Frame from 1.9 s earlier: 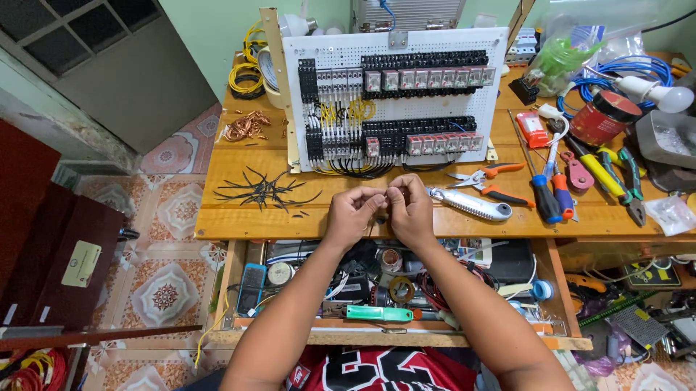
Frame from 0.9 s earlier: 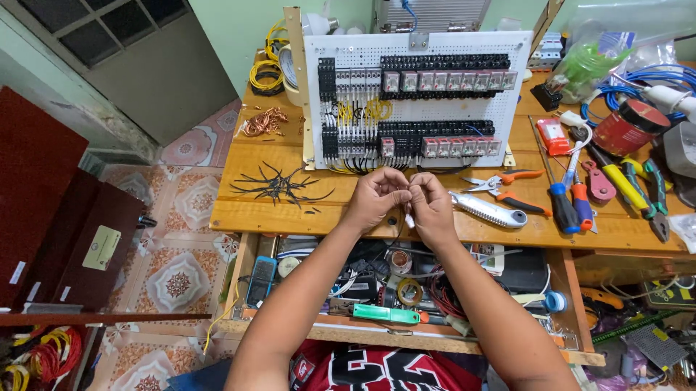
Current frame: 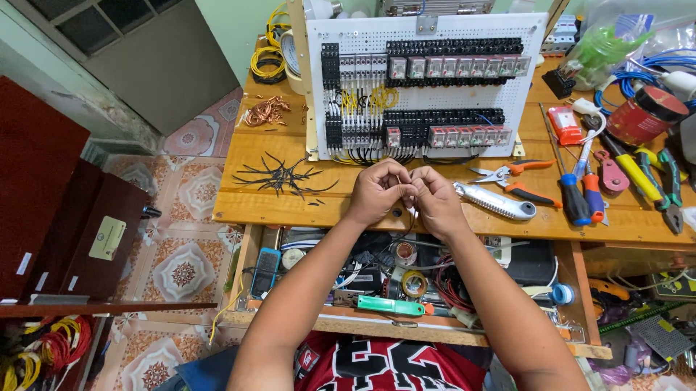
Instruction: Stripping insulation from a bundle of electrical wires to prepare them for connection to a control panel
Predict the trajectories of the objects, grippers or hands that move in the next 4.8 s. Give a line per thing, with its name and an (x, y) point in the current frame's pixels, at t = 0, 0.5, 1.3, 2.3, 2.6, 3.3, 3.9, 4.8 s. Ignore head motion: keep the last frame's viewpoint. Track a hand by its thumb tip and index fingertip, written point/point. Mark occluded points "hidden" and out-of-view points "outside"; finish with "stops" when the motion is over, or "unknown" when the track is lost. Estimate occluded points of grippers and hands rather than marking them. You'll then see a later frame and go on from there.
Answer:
thin black wire: (411, 222) (411, 222) (394, 223) (397, 218) (396, 222) stops
left hand: (417, 185)/(411, 181) (418, 185)/(411, 183) (416, 187)/(418, 181) (407, 188)/(411, 183) (408, 190)/(414, 184) (403, 187)/(408, 186) stops
right hand: (413, 179)/(411, 181) (414, 180)/(412, 185) (418, 180)/(416, 185) (416, 189)/(420, 165) (416, 191)/(417, 169) (414, 189)/(412, 175) (411, 185)/(412, 175) (415, 187)/(419, 167)

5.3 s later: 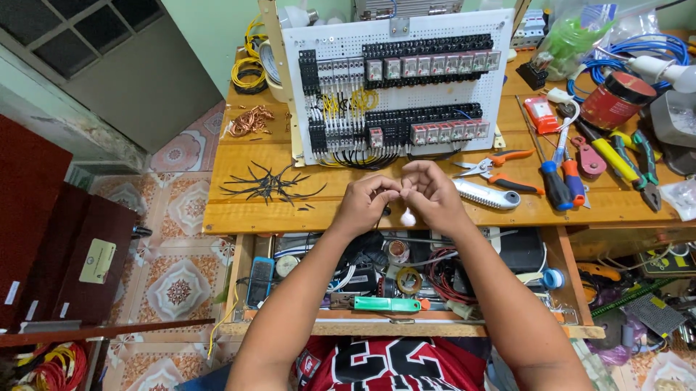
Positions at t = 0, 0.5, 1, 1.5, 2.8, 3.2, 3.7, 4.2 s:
white utility knife: (482, 194) (482, 194) (482, 194) (470, 190) (415, 196) stops
left hand: (398, 190)/(401, 187) (397, 192)/(399, 186) (384, 177)/(385, 175) (378, 173)/(379, 171) (390, 181)/(392, 178) stops
right hand: (404, 191)/(405, 166) (403, 187)/(403, 184) (435, 182)/(440, 159) (455, 197)/(459, 176) (411, 204)/(406, 186) stops

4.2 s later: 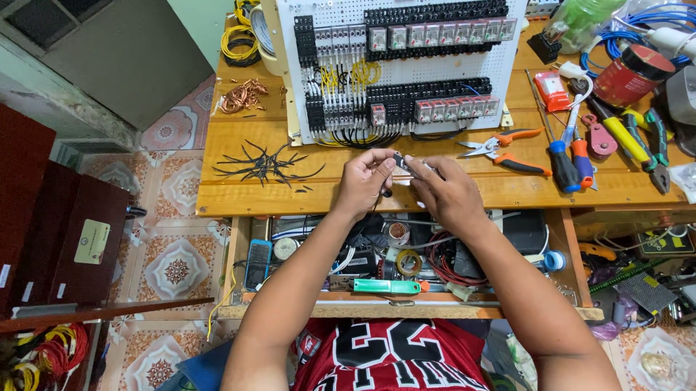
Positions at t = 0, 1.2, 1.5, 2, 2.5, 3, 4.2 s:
white utility knife: (419, 171) (398, 173) (291, 187) (285, 187) (469, 175) (470, 167) (493, 170)
left hand: (394, 160)/(396, 155) (387, 154)/(392, 144) (379, 159)/(383, 153) (380, 167)/(381, 166) (388, 156)/(390, 149) (384, 154)/(387, 151) (398, 163)/(401, 159)
right hand: (412, 180)/(409, 162) (393, 179)/(381, 152) (308, 195)/(281, 174) (301, 191)/(261, 159) (461, 183)/(456, 163) (460, 175)/(457, 158) (408, 156)/(405, 153)

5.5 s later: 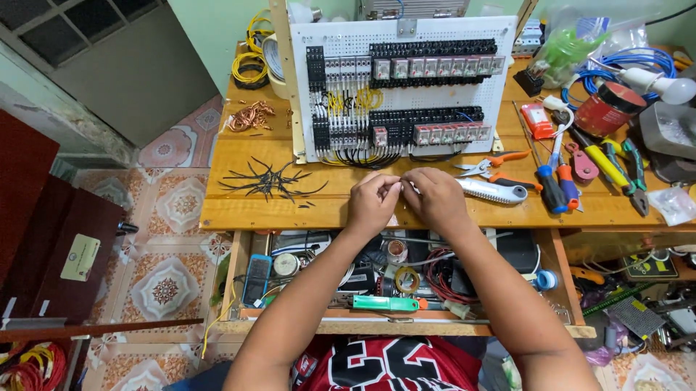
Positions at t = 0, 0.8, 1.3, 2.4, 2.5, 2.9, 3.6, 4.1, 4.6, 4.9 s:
thin black wire: (393, 193) (393, 195) (383, 206) (377, 187) (383, 190) (386, 192) (393, 193) (386, 186) stops
white utility knife: (488, 190) (488, 190) (488, 190) (488, 190) (488, 190) (488, 190) (488, 190) (473, 186) (468, 185) (455, 182)
right hand: (403, 182)/(405, 177) (404, 185)/(405, 184) (418, 174)/(415, 178) (382, 160)/(379, 153) (393, 168)/(389, 162) (397, 175)/(393, 169) (399, 183)/(397, 177) (455, 190)/(459, 174) (458, 189)/(461, 176) (443, 187)/(445, 169)

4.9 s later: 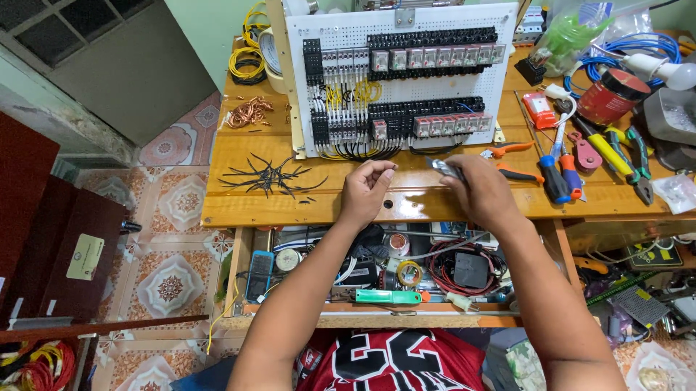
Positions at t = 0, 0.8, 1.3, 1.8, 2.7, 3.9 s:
white utility knife: (457, 174) (415, 184) stops
right hand: (445, 179)/(447, 161) (404, 187)/(399, 170) (404, 188)/(397, 171) (406, 188)/(399, 171) stops

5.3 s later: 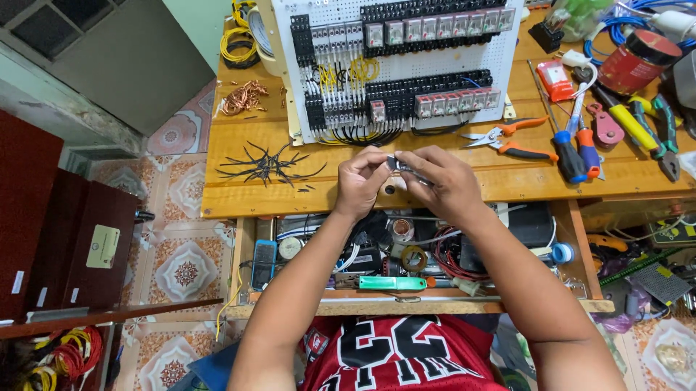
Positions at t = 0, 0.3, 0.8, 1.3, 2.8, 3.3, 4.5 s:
thin black wire: (384, 176) (385, 177) (386, 177) (378, 191) (307, 194) (319, 195) (394, 165)
white utility knife: (412, 171) (414, 171) (416, 168) (411, 168) (383, 173) (381, 173) (501, 160)
left hand: (392, 163)/(394, 158) (395, 165)/(397, 159) (397, 163)/(397, 157) (392, 160)/(392, 152) (305, 143)/(308, 136) (333, 154)/(335, 144) (397, 151)/(399, 145)
right hand: (404, 174)/(398, 157) (407, 175)/(400, 160) (409, 172)/(409, 147) (402, 168)/(405, 153) (352, 183)/(343, 171) (369, 178)/(362, 162) (407, 153)/(404, 142)

